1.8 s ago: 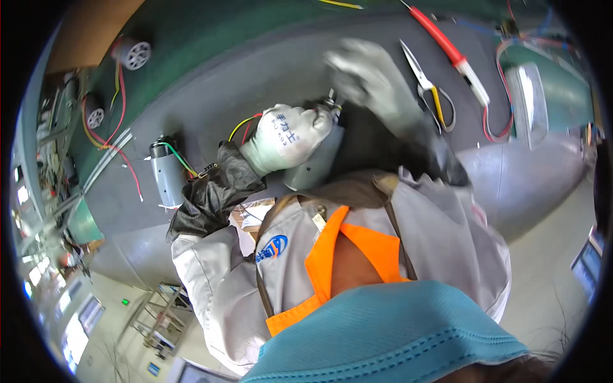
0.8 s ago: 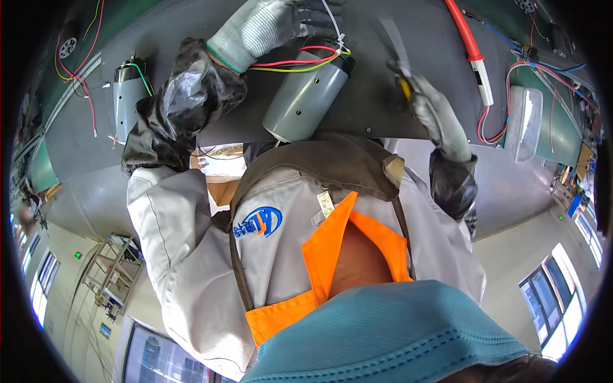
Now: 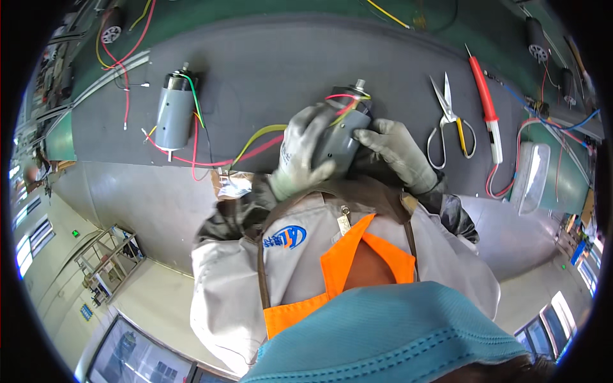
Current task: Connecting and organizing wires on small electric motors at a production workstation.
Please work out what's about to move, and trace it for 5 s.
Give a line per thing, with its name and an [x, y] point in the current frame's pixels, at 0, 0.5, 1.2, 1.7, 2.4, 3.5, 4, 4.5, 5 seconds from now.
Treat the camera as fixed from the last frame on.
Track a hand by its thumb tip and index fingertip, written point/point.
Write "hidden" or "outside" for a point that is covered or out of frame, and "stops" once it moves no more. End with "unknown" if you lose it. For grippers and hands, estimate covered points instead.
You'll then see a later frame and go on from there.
gray cylindrical motor with wires: [340, 134] outside stops
red and white test probe: [488, 105] [488, 105] [488, 105] [488, 105] [488, 105] outside [439, 42] [481, 83] [481, 83]
blue test lead with clip: [496, 79] [496, 79] [369, 134] [379, 108] [378, 111] [368, 92] [348, 86] [339, 112] hidden
left hand: [336, 155]/[331, 109] outside [299, 138]/[304, 134] [346, 72]/[355, 79] [359, 83]/[364, 86] [324, 82]/[341, 77] [307, 75]/[330, 70] [252, 44]/[253, 55] [254, 40]/[247, 25]
right hand: [355, 128]/[357, 133] [407, 99]/[397, 77] [359, 151]/[348, 138] [382, 124]/[387, 81] [385, 126]/[390, 83] outside [458, 61]/[457, 50] [394, 139]/[370, 110] outside

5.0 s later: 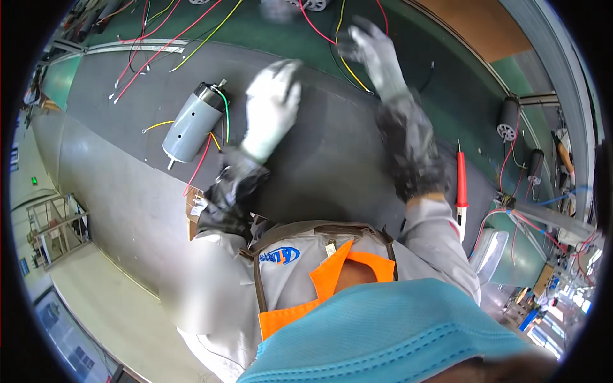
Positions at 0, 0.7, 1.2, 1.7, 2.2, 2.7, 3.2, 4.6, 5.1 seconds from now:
gray cylindrical motor with wires: [314, 4] outside [329, 23] [327, 180] [318, 174] [308, 166] [307, 178] [342, 197] [344, 197]
left hand: [287, 84]/[287, 67] [293, 73]/[296, 60] [283, 63]/[277, 50] [295, 174]/[302, 176] [284, 155]/[296, 152] [325, 130]/[313, 117] [319, 141]/[309, 133] [353, 158]/[350, 155] [356, 159]/[356, 156]
right hand: [352, 35]/[350, 24] [336, 3]/[328, 5] [344, 48]/[347, 39] [353, 211]/[364, 175] [271, 242]/[268, 236] [423, 243]/[422, 231] [480, 264]/[482, 261] [372, 160]/[371, 137] [383, 166]/[382, 140]

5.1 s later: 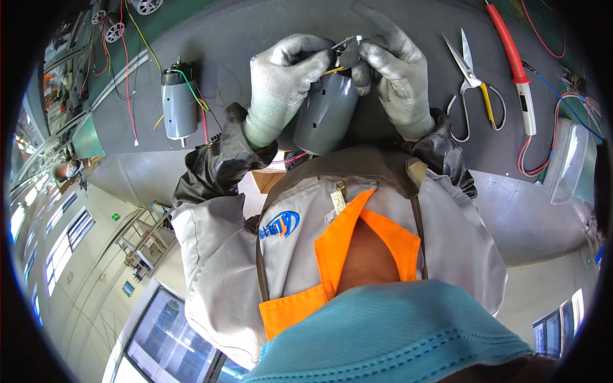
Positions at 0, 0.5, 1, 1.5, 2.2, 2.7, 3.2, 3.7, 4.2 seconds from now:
gray cylindrical motor with wires: [327, 110] [335, 117] [344, 108] [339, 114] [335, 118] [332, 113] [332, 113] [332, 113] outside
scissors with yellow handle: [473, 82] [473, 82] [473, 82] [473, 82] [473, 82] [470, 134] [400, 101] [471, 99] [471, 99]
white zip tie: [345, 42] [350, 51] [370, 43] [368, 31] [397, 41] [365, 42] [363, 34] hidden hidden
left hand: [325, 55]/[329, 52] [341, 61]/[343, 49] [335, 71]/[333, 55] [358, 73]/[352, 62] [340, 86]/[343, 62] [350, 33]/[370, 27] [326, 20]/[349, 5] [292, 154]/[291, 82] outside
right hand: [364, 49]/[356, 17] [360, 53]/[351, 35] [389, 27]/[388, 19] [380, 16]/[368, 20] [444, 42]/[452, 25] [466, 165]/[483, 134] [399, 128]/[409, 78] [413, 111]/[420, 94] outside

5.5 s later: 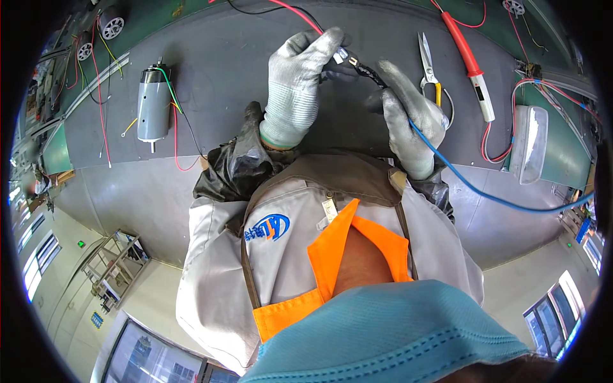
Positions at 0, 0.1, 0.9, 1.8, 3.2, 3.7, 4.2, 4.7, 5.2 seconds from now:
gray cylindrical motor with wires: hidden hidden hidden outside outside [297, 43] [297, 120] [282, 96] [309, 122]
red and white test probe: [470, 64] [470, 64] [470, 64] outside [500, 95] stops
blue test lead with clip: [367, 72] [366, 71] [361, 63] [367, 70] [487, 59] stops
left hand: [332, 30]/[343, 40] [332, 30]/[343, 40] [323, 44]/[346, 43] [323, 68]/[330, 48] [296, 18]/outside [303, 32]/outside [249, 72]/[270, 78] [259, 54]/[255, 75] [295, 68]/[283, 70]
right hand: [383, 94]/[381, 63] [383, 93]/[380, 63] [424, 87]/[438, 55] outside outside [337, 84]/[321, 63] [267, 101]/[263, 81] [284, 177]/[282, 169] [539, 133]/[544, 135]

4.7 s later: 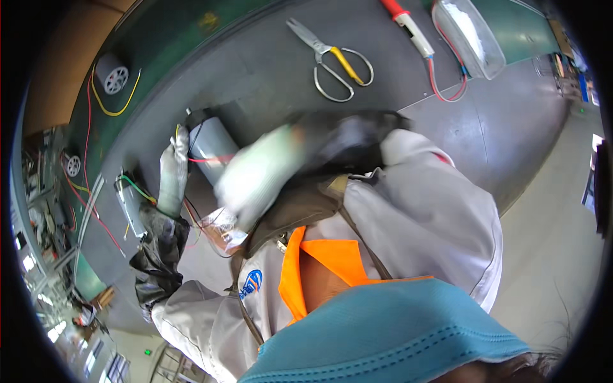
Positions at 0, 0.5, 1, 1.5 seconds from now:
gray cylindrical motor with wires: [213, 148] [238, 156] [257, 154] [249, 164]
left hand: [180, 127]/[193, 143] [206, 121]/[207, 127] [238, 148]/[231, 141] [226, 143]/[233, 163]
right hand: [250, 212]/[248, 207] [471, 18]/[477, 17] [445, 27]/[436, 16] [276, 155]/[252, 154]

